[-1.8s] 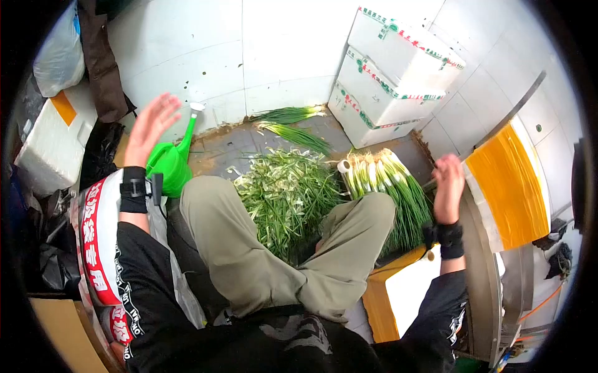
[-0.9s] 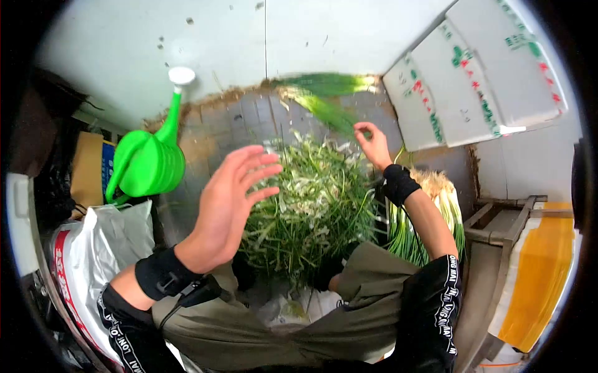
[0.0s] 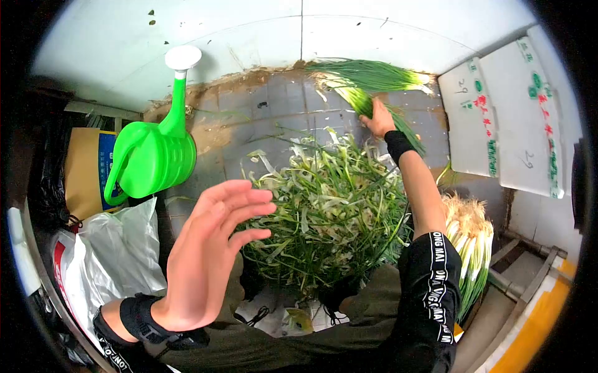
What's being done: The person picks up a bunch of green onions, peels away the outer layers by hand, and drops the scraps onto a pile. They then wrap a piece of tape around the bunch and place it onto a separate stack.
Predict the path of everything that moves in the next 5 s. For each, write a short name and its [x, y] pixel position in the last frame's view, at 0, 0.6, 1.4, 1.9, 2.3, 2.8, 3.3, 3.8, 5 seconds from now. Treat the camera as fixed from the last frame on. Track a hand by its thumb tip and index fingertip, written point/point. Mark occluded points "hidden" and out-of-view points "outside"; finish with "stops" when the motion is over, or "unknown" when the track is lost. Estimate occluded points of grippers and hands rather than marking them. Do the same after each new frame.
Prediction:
bunch of green onions: [372, 110] [367, 112] [381, 107] [459, 184] [338, 304] [302, 318] [319, 316] [317, 330] [317, 298]
left hand: [215, 196]/[249, 180] [238, 207]/[266, 188] [258, 256]/[272, 219] [312, 298]/[314, 206] [321, 317]/[334, 234] [316, 325]/[341, 280] [343, 320]/[360, 270] [329, 336]/[352, 285] [339, 298]/[352, 272]
right hand: [361, 114]/[374, 95] [356, 116]/[369, 99] [379, 105]/[387, 93] [467, 178]/[478, 133] [330, 289]/[355, 268] [355, 318]/[382, 271] [352, 289]/[369, 260] [352, 294]/[358, 280] [400, 291]/[416, 281]

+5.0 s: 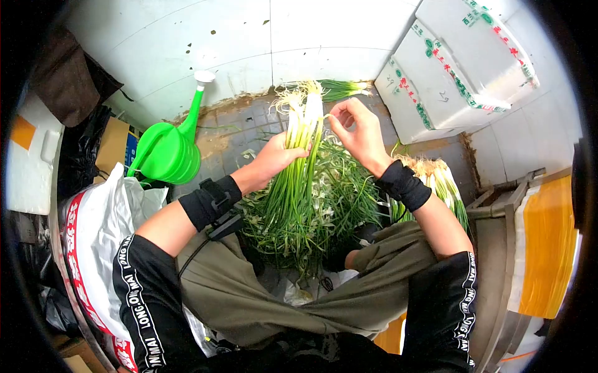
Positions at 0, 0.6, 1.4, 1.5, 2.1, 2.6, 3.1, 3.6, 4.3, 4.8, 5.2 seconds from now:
bunch of green onions: [297, 160] [302, 163] [301, 163] [300, 165] [295, 161] [298, 163] [295, 160] [298, 154] [285, 154] [292, 149] [296, 155]
left hand: [309, 150]/[313, 139] [312, 151]/[319, 140] [316, 141]/[326, 126] [316, 141]/[326, 126] [310, 143]/[320, 128] [326, 144]/[321, 139] [327, 138]/[321, 138] [336, 127]/[330, 126] [312, 136]/[312, 133] [312, 133]/[320, 123] [318, 137]/[324, 132]
right hand: [331, 116]/[335, 110] [341, 109]/[343, 106] [359, 87]/[358, 85] [358, 86]/[357, 85] [335, 108]/[343, 87] [341, 113]/[349, 107] [354, 104]/[352, 100] [370, 92]/[364, 89] [336, 153]/[340, 144] [331, 115]/[324, 112] [336, 113]/[336, 114]

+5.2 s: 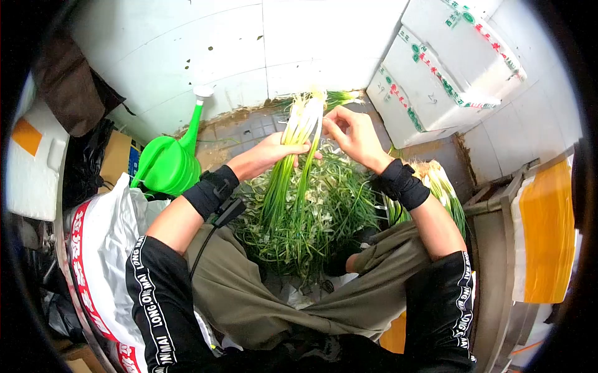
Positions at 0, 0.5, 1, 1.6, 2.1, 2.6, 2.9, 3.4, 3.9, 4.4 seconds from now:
left hand: [311, 143]/[317, 138] [310, 143]/[313, 142] [307, 146]/[308, 140] [303, 154]/[315, 138] [304, 143]/[310, 134] [306, 145]/[310, 134] [306, 144]/[308, 132] [314, 152]/[314, 134] [313, 154]/[313, 139] [318, 152]/[315, 145]
right hand: [326, 120]/[327, 121] [338, 128]/[346, 122] [329, 129]/[332, 127] [308, 138]/[312, 135] [310, 135]/[320, 130] [313, 130]/[320, 129] [311, 129]/[323, 129] [312, 131]/[317, 135] [333, 109]/[336, 104] [322, 120]/[328, 116]

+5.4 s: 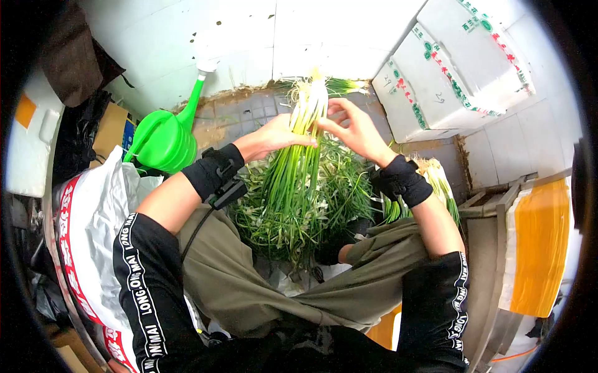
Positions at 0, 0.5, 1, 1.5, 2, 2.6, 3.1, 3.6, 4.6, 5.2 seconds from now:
bunch of green onions: [298, 149] [301, 144] [307, 138] [306, 137] [317, 128] [311, 127] [309, 122] [312, 127] [311, 136] [307, 140]
left hand: [314, 138]/[317, 127] [310, 122]/[321, 111] [316, 112]/[322, 105] [316, 117]/[318, 107] [316, 107]/[313, 107] [315, 99]/[315, 93] [324, 96]/[327, 100] [322, 99]/[328, 100] [327, 109]/[330, 117] [332, 112]/[329, 115]
right hand: [321, 118]/[328, 108] [327, 108]/[331, 100] [333, 104]/[329, 105] [315, 112]/[323, 97] [337, 105]/[342, 95] [348, 96]/[344, 83] [339, 88]/[338, 73] [337, 91]/[347, 73] [348, 89]/[353, 83] [342, 88]/[356, 88]

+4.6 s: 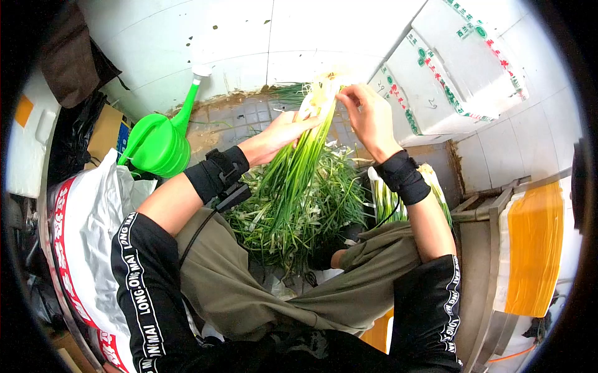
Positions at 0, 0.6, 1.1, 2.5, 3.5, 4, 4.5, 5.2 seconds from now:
bunch of green onions: [304, 143] [300, 146] [299, 147] [297, 152] [299, 152] [304, 149] [301, 152] [300, 155]
left hand: [321, 116]/[323, 123] [325, 118]/[322, 121] [322, 118]/[319, 118] [323, 134]/[315, 135] [319, 134]/[314, 133] [321, 122]/[322, 127] [320, 120]/[322, 125] [320, 127]/[319, 133]
right hand: [341, 96]/[347, 90] [335, 95]/[349, 95] [344, 88]/[350, 90] [354, 84]/[359, 84] [329, 112]/[327, 108] [341, 101]/[350, 94] [347, 102]/[348, 92] [352, 111]/[351, 102]

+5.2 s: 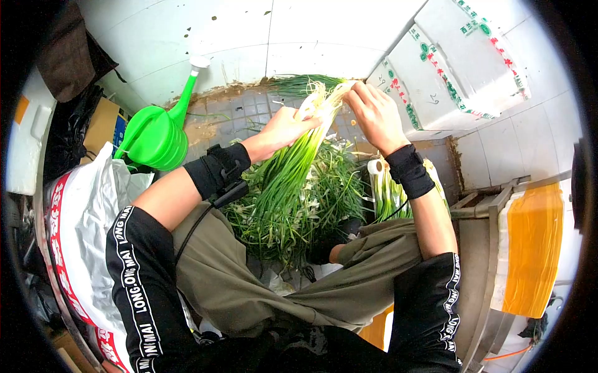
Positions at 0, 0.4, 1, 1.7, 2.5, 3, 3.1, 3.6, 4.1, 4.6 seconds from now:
bunch of green onions: [299, 147] [300, 145] [300, 130] [295, 126] [298, 131] [298, 137] [297, 138] [292, 128] stops
left hand: [320, 119]/[319, 125] [316, 118]/[316, 125] [306, 102]/[307, 110] [304, 97]/[303, 103] [318, 119]/[314, 111] [319, 124]/[319, 114] [317, 126]/[317, 119] [304, 109]/[309, 102] [312, 128]/[313, 117] [315, 129]/[309, 116]
right hand: [354, 104]/[353, 95] [371, 76]/[375, 76] [341, 132]/[340, 121] [314, 123]/[320, 120] [323, 112]/[326, 107] [384, 69]/[388, 69] [404, 64]/[408, 64] [326, 126]/[326, 112] [318, 126]/[321, 123] [335, 102]/[338, 99]

